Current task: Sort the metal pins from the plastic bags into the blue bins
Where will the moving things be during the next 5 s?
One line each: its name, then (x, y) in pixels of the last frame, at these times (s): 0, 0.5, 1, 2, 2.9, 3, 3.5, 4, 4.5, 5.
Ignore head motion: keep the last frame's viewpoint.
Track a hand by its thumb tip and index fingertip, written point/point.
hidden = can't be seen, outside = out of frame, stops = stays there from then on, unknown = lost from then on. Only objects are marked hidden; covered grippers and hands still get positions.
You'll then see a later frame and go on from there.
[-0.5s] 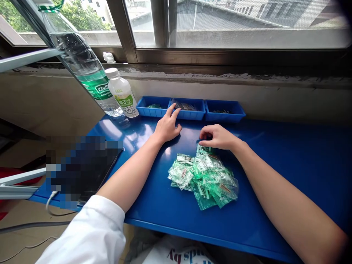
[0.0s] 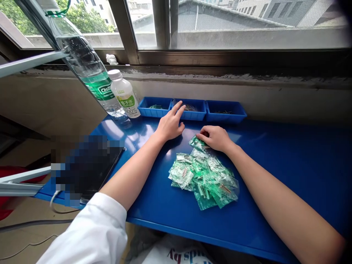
green bag of pins: (199, 144) (197, 142) (201, 135) (148, 87) (152, 107) (152, 107) (152, 107) hidden hidden hidden
green bag of pins: hidden hidden (198, 153) (198, 153) (198, 153) (198, 153) (195, 144) (196, 140) (197, 134) (153, 90)
left hand: (182, 124)/(186, 106) (182, 122)/(181, 108) (189, 132)/(191, 129) (168, 114)/(153, 93) (170, 120)/(164, 102) (171, 121)/(166, 103) (174, 123)/(171, 105) (179, 128)/(182, 115) (194, 140)/(201, 135) (169, 111)/(156, 93)
right hand: (197, 135)/(201, 137) (196, 140)/(196, 135) (199, 132)/(202, 129) (202, 126)/(202, 125) (193, 145)/(191, 137) (193, 151)/(190, 140) (193, 139)/(191, 135) (198, 143)/(192, 133) (196, 139)/(198, 129) (196, 133)/(197, 127)

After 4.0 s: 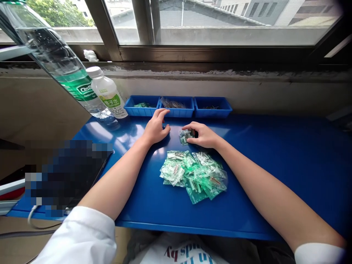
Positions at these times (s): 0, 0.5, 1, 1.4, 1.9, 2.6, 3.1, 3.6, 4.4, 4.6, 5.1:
green bag of pins: (186, 136) (186, 130) (138, 88) (144, 104) (144, 104) (144, 104) (144, 104) (144, 104) hidden hidden hidden
green bag of pins: hidden hidden hidden hidden (175, 155) (175, 155) (180, 135) (181, 125) (147, 105) stops
left hand: (168, 126)/(171, 112) (183, 137)/(191, 131) (156, 110)/(142, 91) (161, 119)/(156, 106) (168, 127)/(167, 129) (168, 127)/(168, 128) (169, 127)/(171, 126) (176, 126)/(180, 124) (154, 116)/(155, 110) (163, 124)/(166, 123) (167, 127)/(169, 127)
right hand: (188, 140)/(181, 130) (186, 136)/(187, 126) (185, 130)/(186, 124) (184, 132)/(185, 129) (185, 132)/(185, 130) (181, 160)/(178, 144) (183, 137)/(183, 130) (185, 130)/(187, 118) (184, 131)/(184, 124) (184, 132)/(184, 127) (186, 150)/(181, 139)

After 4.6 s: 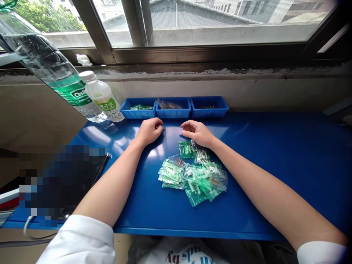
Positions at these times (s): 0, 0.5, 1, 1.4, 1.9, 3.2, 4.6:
green bag of pins: (186, 149) (186, 148) (186, 139) (184, 133) (179, 129) (141, 108) (141, 108)
clear bag of copper pins: hidden hidden hidden (200, 145) (200, 145) (200, 145) (183, 129)
left hand: (160, 126)/(163, 125) (164, 129)/(166, 129) (164, 129)/(166, 129) (175, 133)/(178, 130) (173, 127)/(176, 129) (165, 130)/(167, 130) (176, 138)/(185, 134)
right hand: (181, 133)/(180, 128) (184, 151)/(179, 140) (182, 138)/(183, 131) (185, 128)/(186, 128) (186, 126)/(182, 124) (184, 126)/(184, 132) (184, 133)/(185, 128)

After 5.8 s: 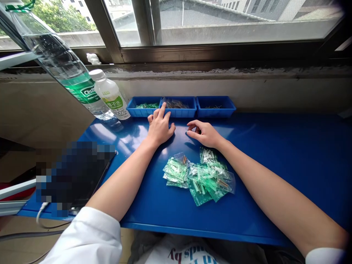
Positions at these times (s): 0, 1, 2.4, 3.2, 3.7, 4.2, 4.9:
clear bag of copper pins: (183, 158) (183, 151) (159, 90) (173, 104) hidden hidden hidden
green bag of pins: (208, 155) (208, 155) (208, 155) (208, 155) (208, 155) (195, 142) (191, 132)
left hand: (174, 124)/(173, 115) (176, 129)/(173, 132) (173, 118)/(164, 100) (175, 129)/(173, 130) (176, 130)/(173, 132) (176, 130)/(173, 132) (177, 127)/(179, 126)
right hand: (188, 133)/(186, 127) (181, 152)/(182, 151) (189, 126)/(189, 124) (193, 121)/(193, 125) (196, 141)/(199, 136) (192, 142)/(195, 137) (194, 123)/(197, 123)

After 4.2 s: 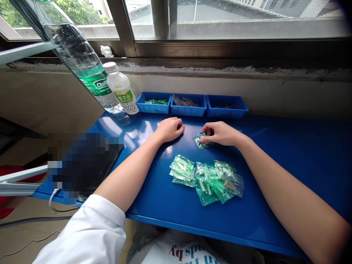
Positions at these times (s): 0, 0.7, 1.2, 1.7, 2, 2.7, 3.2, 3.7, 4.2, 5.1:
green bag of pins: (203, 141) (201, 131) (199, 130) (159, 88) (157, 101) (157, 101) hidden hidden hidden hidden
pile of green pin bags: (207, 178) (207, 178) (207, 178) (207, 178) (207, 178) (207, 178) (205, 179) (210, 168) (212, 170) (192, 139)
left hand: (183, 127)/(181, 130) (186, 125)/(188, 124) (191, 129)/(193, 128) (170, 106)/(157, 88) (165, 110)/(155, 95) (179, 124)/(180, 120) (179, 125)/(180, 123) (178, 124)/(180, 122) (178, 124)/(180, 123) (182, 123)/(182, 119)
right hand: (200, 141)/(203, 136) (204, 122)/(206, 122) (204, 120)/(206, 120) (203, 120)/(204, 123) (201, 122)/(201, 125) (195, 134)/(195, 133) (179, 184)/(168, 155) (185, 132)/(185, 116) (216, 214)/(206, 159) (186, 150)/(189, 124)

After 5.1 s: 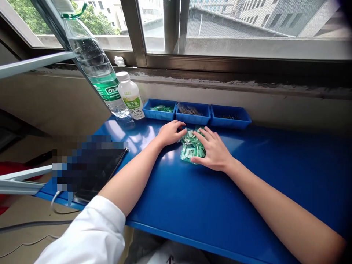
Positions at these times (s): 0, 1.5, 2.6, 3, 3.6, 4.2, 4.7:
green bag of pins: hidden (188, 136) (186, 130) (186, 131) (189, 125) (175, 117) (160, 97)
green bag of pins: hidden (204, 137) (207, 130) (206, 131) (205, 133) stops
left hand: (186, 130)/(186, 126) (185, 132)/(190, 130) (183, 127)/(183, 124) (180, 130)/(186, 128) (181, 130)/(187, 125) (169, 115)/(171, 116) (165, 114)/(159, 98)
right hand: (190, 158)/(193, 132) (205, 139)/(204, 131) (212, 133)/(209, 129) (211, 134)/(208, 129) (209, 134)/(207, 130) stops

